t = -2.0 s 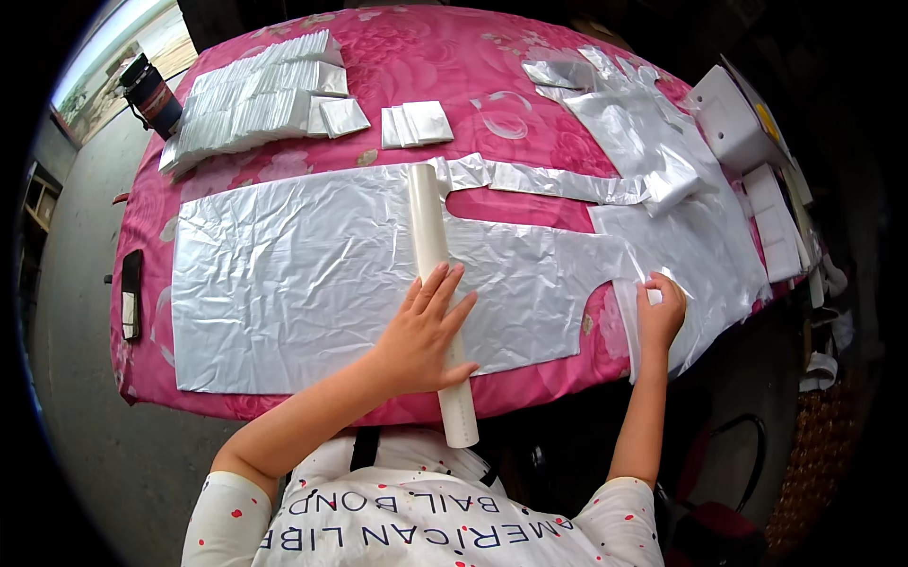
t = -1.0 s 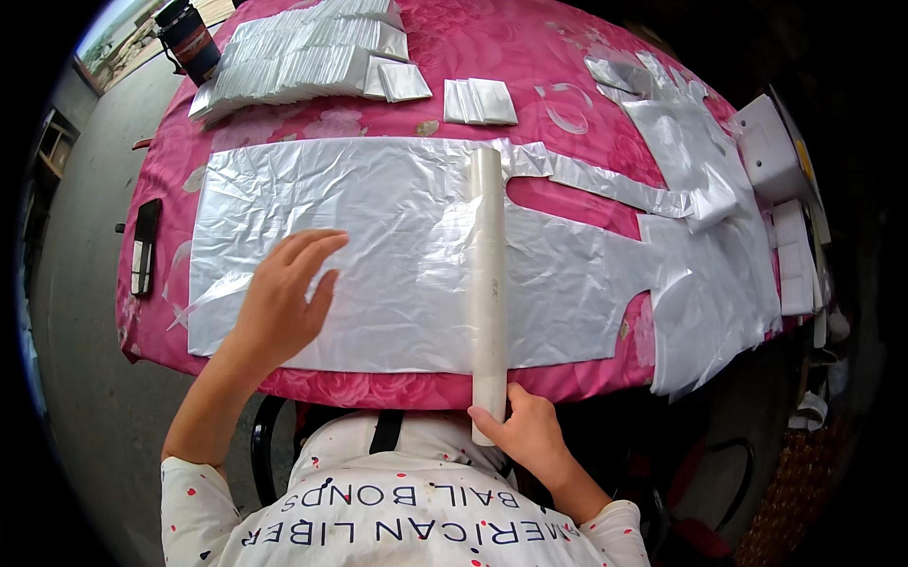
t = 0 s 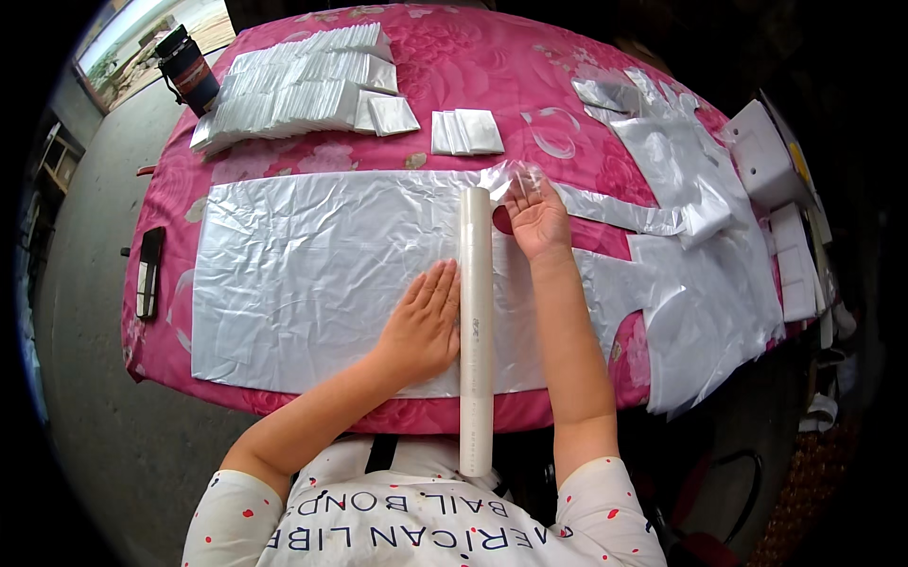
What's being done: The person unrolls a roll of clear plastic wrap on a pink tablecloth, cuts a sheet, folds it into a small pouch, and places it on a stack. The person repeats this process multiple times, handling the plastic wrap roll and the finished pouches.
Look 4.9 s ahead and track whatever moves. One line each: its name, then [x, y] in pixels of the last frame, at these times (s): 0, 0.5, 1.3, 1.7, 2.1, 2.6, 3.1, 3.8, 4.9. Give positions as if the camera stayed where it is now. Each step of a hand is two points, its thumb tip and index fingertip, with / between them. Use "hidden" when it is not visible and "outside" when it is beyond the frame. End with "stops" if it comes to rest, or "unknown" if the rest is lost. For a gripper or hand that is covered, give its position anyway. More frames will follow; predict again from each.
white plastic roll tube: [477, 329] [477, 329] [477, 329] [477, 329] [477, 329] [477, 329] [338, 320] [212, 305] [345, 372]
clear plastic sheet / pouch: [390, 315] [390, 315] [390, 315] [390, 315] [390, 315] [390, 315] [385, 277] [256, 279] [379, 336]
long clear plastic strip: [582, 198] [602, 183] [349, 270] [349, 265] [450, 224] [583, 181] stops
left hand: [454, 322]/[454, 275] [456, 325]/[454, 275] [416, 362]/[435, 334] [295, 369]/[276, 325] [292, 361]/[272, 318] unknown
right hand: [546, 177]/[532, 171] [679, 138]/[662, 109] [341, 279]/[346, 264] [312, 288]/[328, 272] [487, 196]/[487, 207] [585, 306]/[595, 267] [296, 438]/[262, 395] [203, 308]/[201, 254] [421, 206]/[422, 205]

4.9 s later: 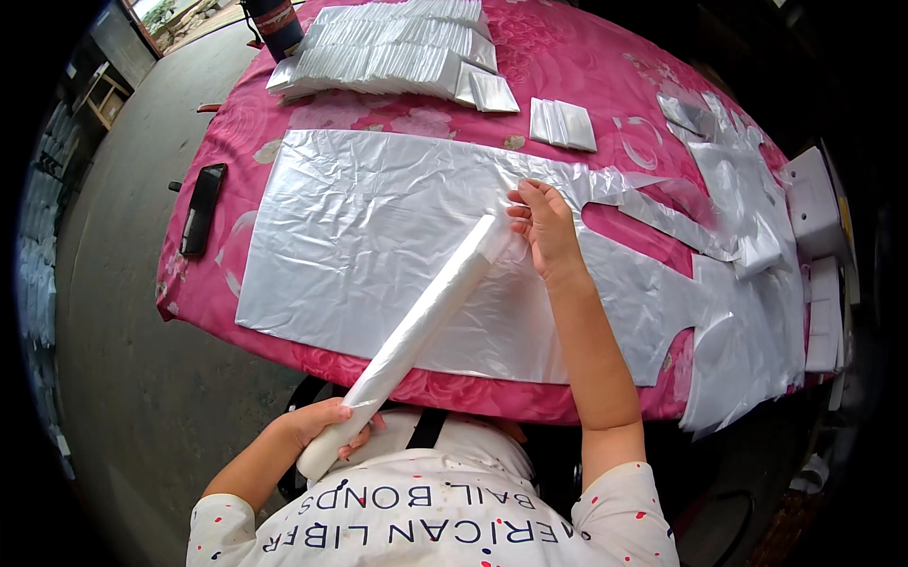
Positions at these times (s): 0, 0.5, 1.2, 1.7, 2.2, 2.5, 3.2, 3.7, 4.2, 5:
white plastic roll tube: [409, 340] [409, 347] [415, 412] [483, 281] [480, 278] [587, 235] [505, 208] [505, 184] stops
clear plastic sheet / pouch: [433, 309] [431, 320] [543, 262] [499, 252] [480, 264] [482, 268] [466, 295] [466, 315] [472, 318] [479, 251]
left hand: [346, 412]/[379, 427] [347, 424]/[379, 433] [321, 445]/[336, 420] [445, 369]/[473, 320] [462, 417]/[473, 356] [466, 424]/[485, 364] [450, 402]/[479, 374] [426, 402]/[450, 386] [447, 357]/[457, 284] [476, 330]/[469, 267]
right hand: [518, 187]/[514, 187] [490, 249]/[492, 258] [628, 193]/[624, 194] [547, 185]/[545, 190] [511, 281]/[507, 247] [595, 271]/[603, 231] [526, 232]/[512, 199] [488, 349]/[459, 319] [489, 312]/[478, 295] [480, 273]/[489, 287]

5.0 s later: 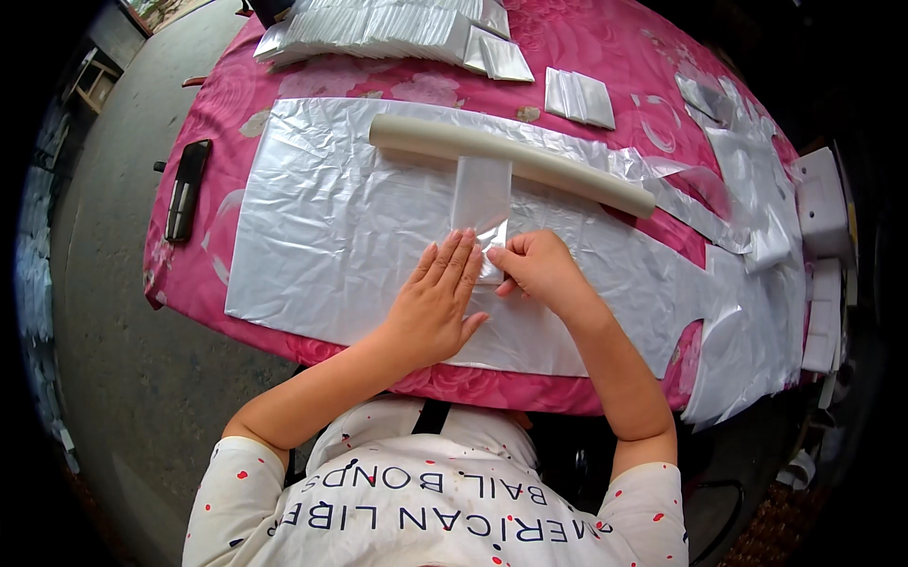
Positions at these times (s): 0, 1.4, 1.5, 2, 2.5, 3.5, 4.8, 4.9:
clear plastic sheet / pouch: [482, 227] [499, 258] [502, 260] [507, 263] [509, 259] [493, 309] [504, 273] [507, 274]
left hand: [482, 315]/[475, 248] [443, 311]/[486, 270] [458, 280]/[500, 238] [501, 256]/[519, 198] [473, 314]/[496, 293] [451, 363]/[483, 333] [534, 328]/[514, 236] [536, 332]/[515, 235]
right hand: [487, 255]/[496, 270] [517, 316]/[500, 285] [490, 342]/[476, 302] [455, 374]/[454, 308] [516, 333]/[506, 303] [511, 352]/[499, 334] [522, 283]/[521, 300] [518, 290]/[523, 301]

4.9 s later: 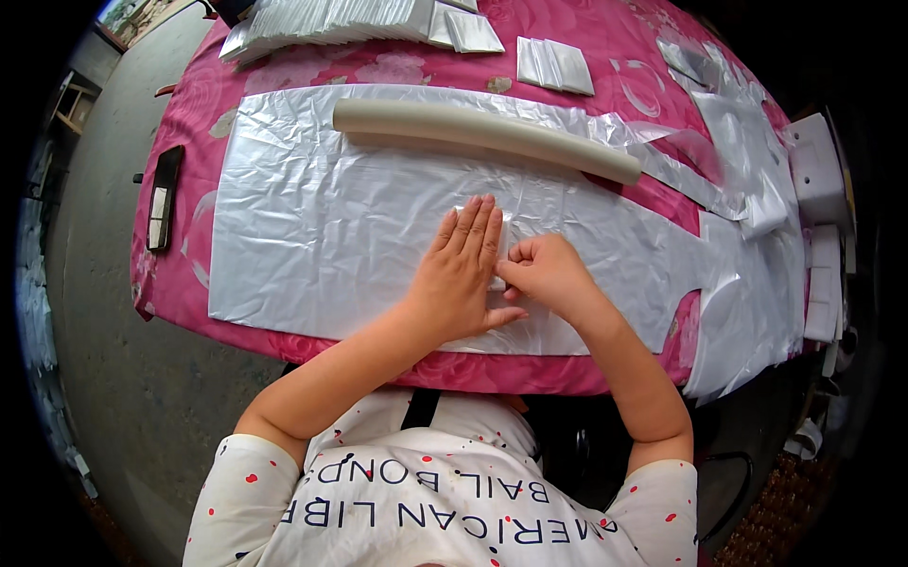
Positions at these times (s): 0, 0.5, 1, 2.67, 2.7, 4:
white plastic roll tube: [491, 132] [491, 132] [491, 132] [502, 262] [508, 265] [543, 279]
clear plastic sheet / pouch: [485, 251] [470, 246] hidden [593, 71] stops
clear plastic sheet: hidden hidden hidden [745, 336] [745, 336] [720, 324]
left hand: [523, 311]/[493, 210] [437, 321]/[429, 265] [353, 396]/[358, 394] [525, 330]/[532, 268] [530, 334]/[538, 272] [561, 333]/[572, 251]
right hand: [501, 268]/[507, 279] [459, 267]/[469, 210] [327, 407]/[305, 367] [572, 298]/[586, 250] [593, 289]/[608, 245] [703, 295]/[712, 300]

